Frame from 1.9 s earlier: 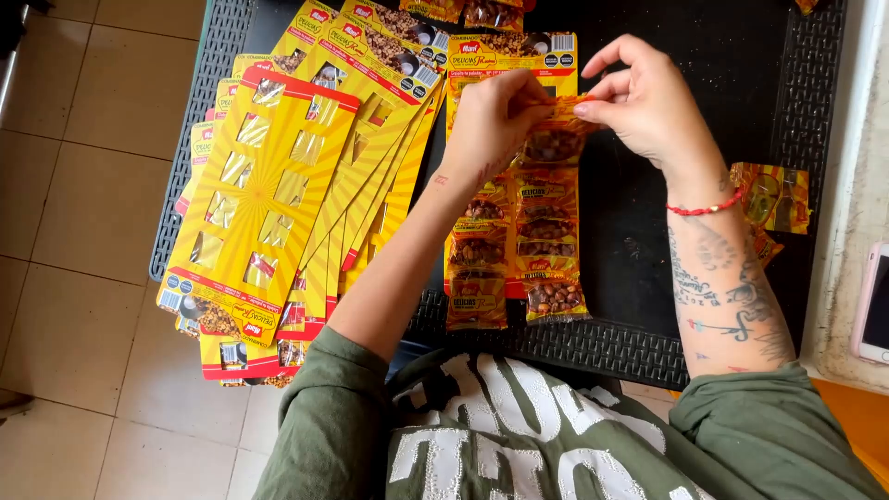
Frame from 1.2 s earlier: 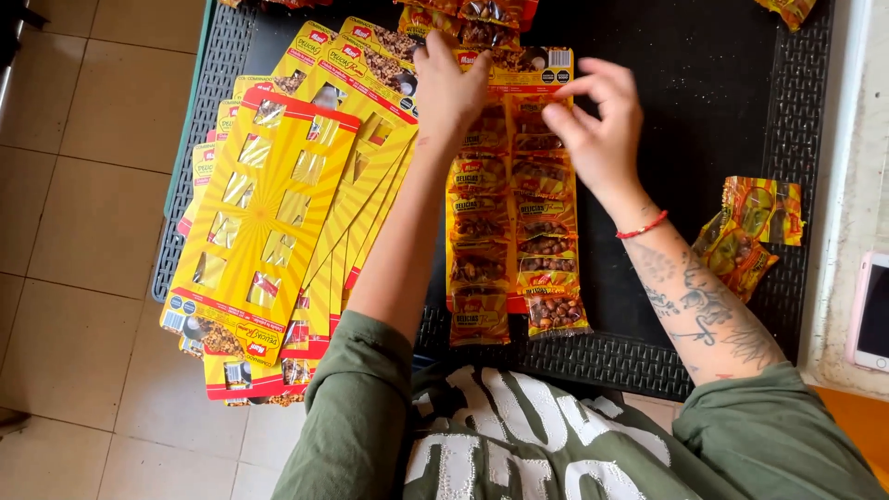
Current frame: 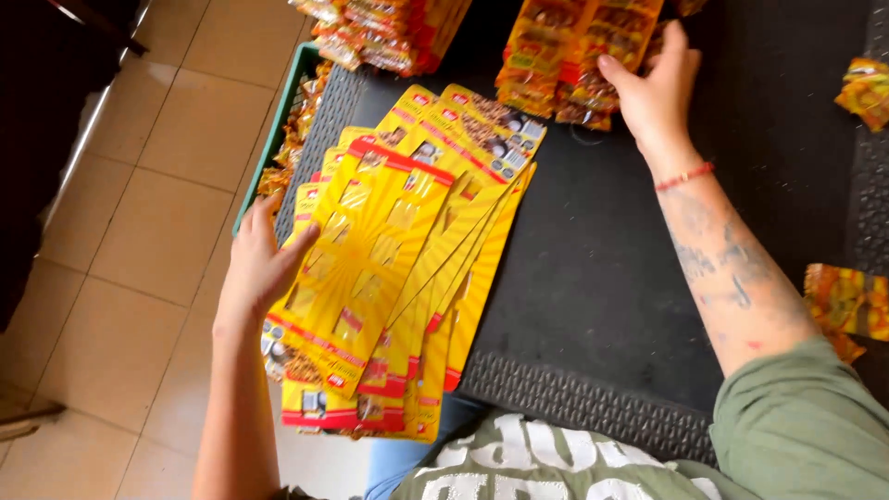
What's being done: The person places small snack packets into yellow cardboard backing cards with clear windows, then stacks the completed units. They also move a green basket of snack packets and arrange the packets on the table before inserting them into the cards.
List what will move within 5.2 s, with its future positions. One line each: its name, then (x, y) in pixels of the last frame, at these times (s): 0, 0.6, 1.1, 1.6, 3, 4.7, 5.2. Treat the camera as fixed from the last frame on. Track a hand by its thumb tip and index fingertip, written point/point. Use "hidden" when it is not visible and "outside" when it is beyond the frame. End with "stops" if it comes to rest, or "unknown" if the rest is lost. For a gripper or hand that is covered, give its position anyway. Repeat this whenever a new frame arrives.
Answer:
yellow card filled with snack packets: (583, 35) outside stops
green basket of snack packets: (289, 132) (289, 132) (289, 132) (289, 132) (289, 132) (289, 118) outside
left hand: (315, 227)/(277, 196) (313, 319)/(289, 283) (288, 248)/(305, 249) (275, 276)/(281, 271) (148, 239)/(191, 244) (317, 25)/(319, 34) unknown
right hand: (605, 62)/(663, 20) (493, 355)/(507, 307) (539, 346)/(552, 310) (524, 344)/(537, 308) (259, 314)/(286, 232) (283, 261)/(289, 262) outside

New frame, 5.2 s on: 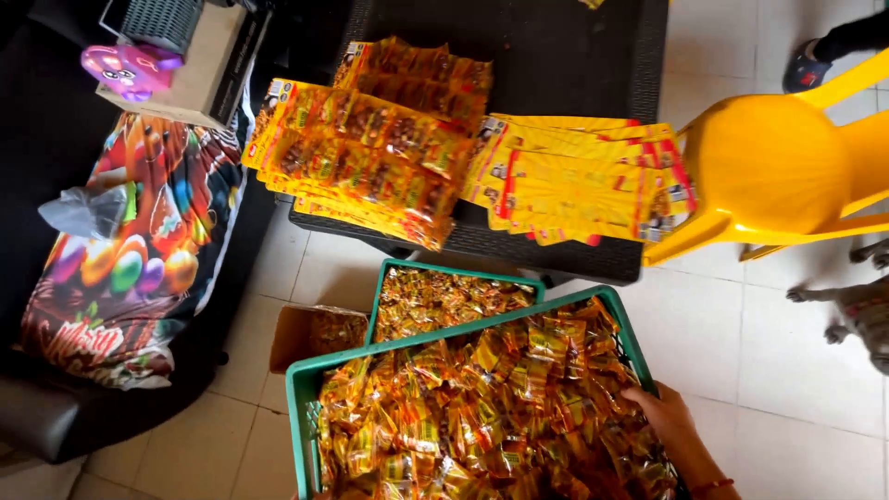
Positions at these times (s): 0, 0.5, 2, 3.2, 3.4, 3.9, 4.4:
green basket of snack packets: (479, 424) outside (479, 153) (536, 117) (541, 100) outside (503, 10)
right hand: (624, 387)/(628, 396) outside (443, 96)/(452, 106) (402, 157)/(407, 153) (386, 151)/(391, 159) (374, 56)/(368, 54) (389, 89)/(379, 75)

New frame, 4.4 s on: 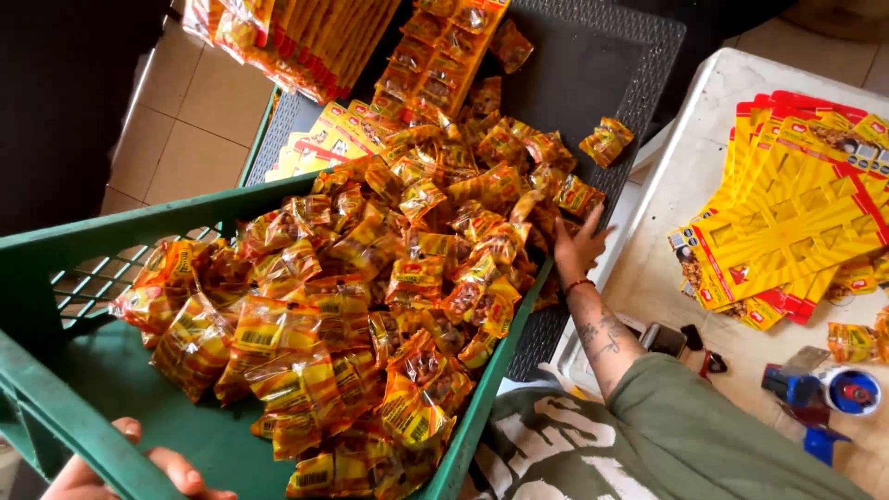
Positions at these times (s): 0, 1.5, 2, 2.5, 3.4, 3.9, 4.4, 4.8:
green basket of snack packets: (278, 347) (248, 334) (257, 339) (266, 343) (265, 441) (299, 426) (327, 394) (282, 422)
heap of snack packets: (493, 167) (501, 166) (501, 156) (504, 159) (493, 153) (497, 143) (507, 165) (507, 165)
left hand: (135, 487)/(142, 432) (122, 458)/(160, 421) unknown
right hand: (558, 213)/(600, 203) (563, 204)/(597, 171) (539, 161)/(555, 127) (576, 245)/(596, 234) (494, 258)/(501, 219) (455, 209)/(465, 202) (451, 247)/(470, 259) (422, 273)/(442, 276)

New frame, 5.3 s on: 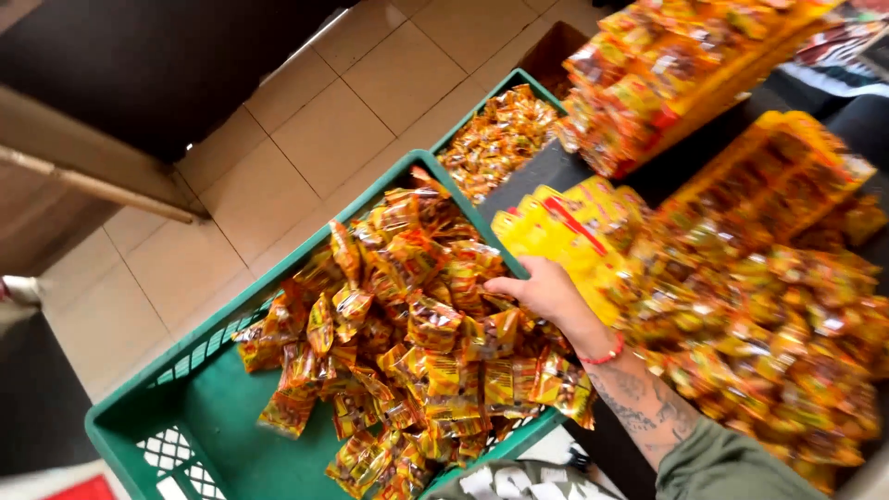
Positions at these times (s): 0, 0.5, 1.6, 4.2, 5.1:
green basket of snack packets: (340, 368) (271, 140) (476, 151) stops
right hand: (485, 290)/(507, 290) (395, 106)/(406, 110) (443, 227)/(445, 222) unknown

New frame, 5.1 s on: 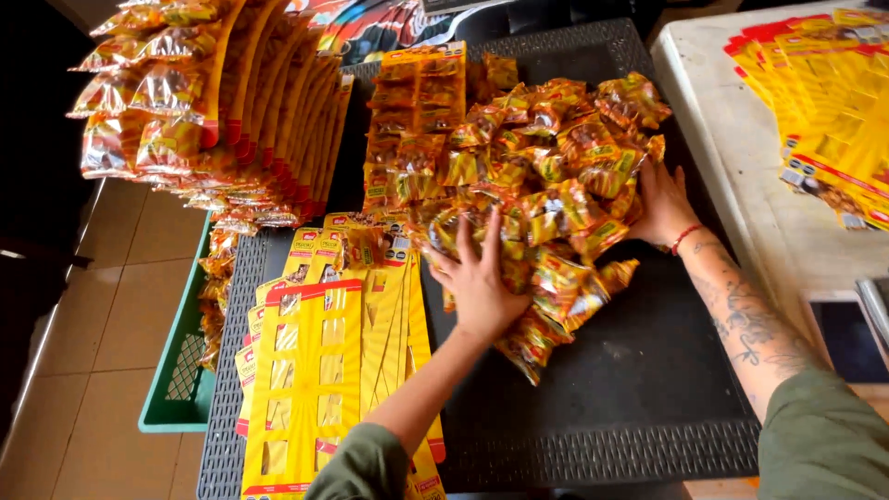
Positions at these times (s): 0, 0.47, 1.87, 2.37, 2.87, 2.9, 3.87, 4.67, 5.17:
yellow card filled with snack packets: (420, 118) (420, 118) (399, 121) (398, 116) (370, 114) (365, 115) (358, 213) stops
yellow backing card with windows: (306, 389) (306, 389) (306, 389) (306, 389) (306, 389) (306, 389) (306, 389) (345, 441) (329, 445)
heap of snack packets: (549, 194) (539, 166) (576, 179) stops
left hand: (524, 301)/(495, 210) (571, 266)/(506, 190) (386, 134)/(381, 151) (389, 213)/(356, 161) (351, 190)/(343, 182) (350, 194)/(338, 177) (331, 226)/(327, 218) outside (402, 499)/(376, 465)
right hand: (616, 239)/(637, 147) (610, 192)/(616, 118) (407, 74)/(447, 69) (403, 67)/(450, 74) (400, 70)/(434, 82) (395, 71)/(433, 82) (387, 437)/(375, 356) (380, 282)/(371, 250) (354, 447)/(347, 448)

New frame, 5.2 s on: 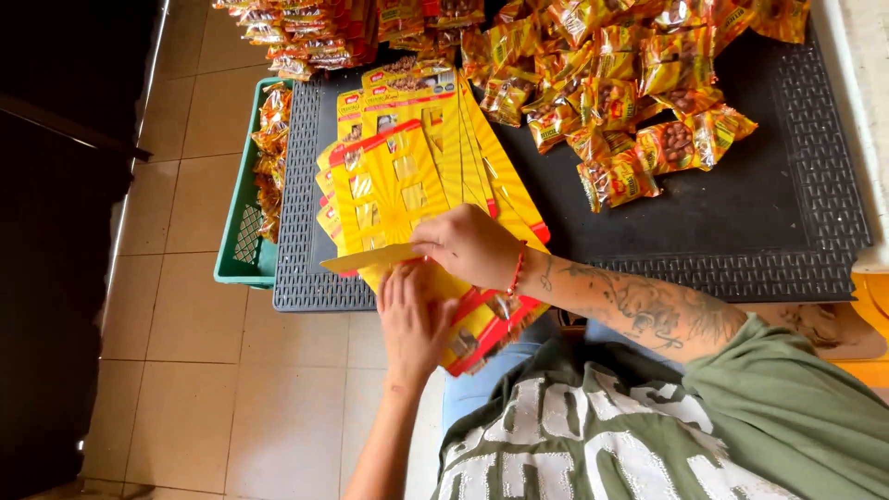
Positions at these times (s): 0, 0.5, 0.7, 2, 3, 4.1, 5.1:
yellow backing card with windows: (389, 253) (427, 132) (456, 39) (560, 164) stops
small snack packet: hidden hidden hidden (666, 195) (562, 302) (541, 249) (541, 249)
small snack packet: hidden hidden hidden hidden hidden (694, 163) (547, 249)
left hand: (455, 300)/(430, 276) (428, 311)/(409, 273) (367, 301)/(352, 274) (614, 221)/(567, 173) (564, 305)/(565, 301) (605, 263)/(601, 241) (521, 227)/(519, 202)

